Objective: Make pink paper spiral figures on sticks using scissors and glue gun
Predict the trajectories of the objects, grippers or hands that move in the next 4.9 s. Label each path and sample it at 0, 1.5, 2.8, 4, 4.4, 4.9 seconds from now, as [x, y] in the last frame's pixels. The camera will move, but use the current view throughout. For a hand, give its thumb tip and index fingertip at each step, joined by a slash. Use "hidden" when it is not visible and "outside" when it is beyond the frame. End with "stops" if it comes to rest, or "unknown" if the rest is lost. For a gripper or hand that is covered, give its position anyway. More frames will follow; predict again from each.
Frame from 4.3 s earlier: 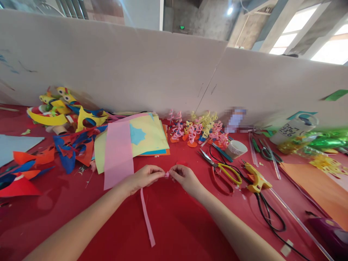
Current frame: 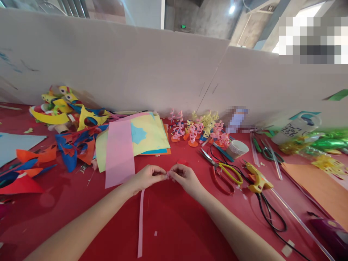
narrow pink paper strip: [141, 210] [143, 211] [145, 208] [152, 209] [151, 208] [155, 208]

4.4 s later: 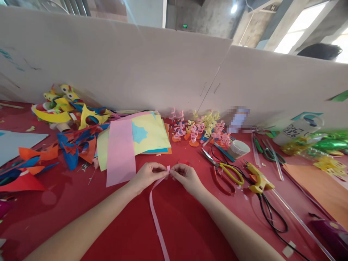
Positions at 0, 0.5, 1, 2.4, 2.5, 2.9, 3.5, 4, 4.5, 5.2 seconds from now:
narrow pink paper strip: [152, 207] [156, 207] [156, 208] [163, 213] [166, 213] [168, 209] [170, 210] [176, 206] [177, 206] [180, 204]

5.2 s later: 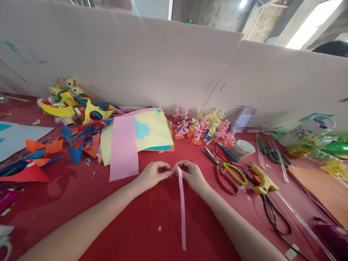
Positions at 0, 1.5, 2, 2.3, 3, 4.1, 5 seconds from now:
narrow pink paper strip: [182, 202] [175, 170] [183, 170] [183, 171] [187, 166] [186, 175] [184, 155]
left hand: [174, 172]/[174, 175] [172, 169]/[172, 173] [173, 171]/[173, 174] [173, 172]/[172, 175] [173, 169]/[174, 173] [173, 168]/[172, 170] [170, 163]/[170, 167]
right hand: [173, 169]/[175, 170] [177, 166]/[177, 156] [175, 168]/[177, 163] [174, 168]/[175, 164] [178, 163]/[179, 163] [173, 169]/[172, 171] [174, 170]/[175, 153]

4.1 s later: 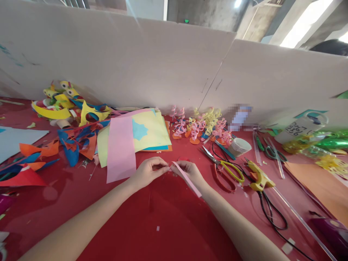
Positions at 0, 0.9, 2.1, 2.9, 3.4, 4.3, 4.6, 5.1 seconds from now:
narrow pink paper strip: [183, 175] [181, 154] [172, 170] [173, 170] [175, 169] [173, 159] stops
right hand: [170, 169]/[170, 171] [171, 170]/[172, 153] [173, 169]/[172, 166] [172, 168]/[171, 166] [172, 167]/[173, 169] [175, 165]/[176, 165] [173, 166]/[172, 167] [172, 167]/[173, 168]

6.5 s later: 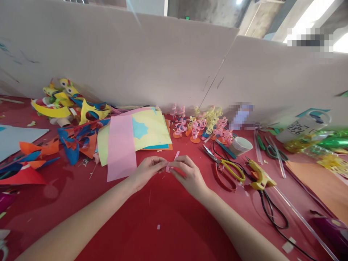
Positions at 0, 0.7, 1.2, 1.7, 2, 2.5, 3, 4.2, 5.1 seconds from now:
narrow pink paper strip: [169, 166] [170, 168] [171, 169] [173, 167] [169, 169] [174, 168] [176, 168] [170, 161] [173, 161]
left hand: [169, 162]/[168, 170] [170, 164]/[170, 170] [171, 164]/[172, 169] [171, 167]/[172, 166] [171, 168]/[171, 170] [171, 167]/[172, 171] [173, 171]/[173, 175] [171, 168]/[170, 171] [170, 169]/[170, 170]
right hand: [174, 169]/[167, 167] [174, 170]/[170, 171] [174, 169]/[174, 171] [174, 165]/[175, 164] [170, 169]/[171, 166] [173, 165]/[173, 167] [174, 162]/[177, 170] [172, 167]/[174, 166] [172, 169]/[172, 172]

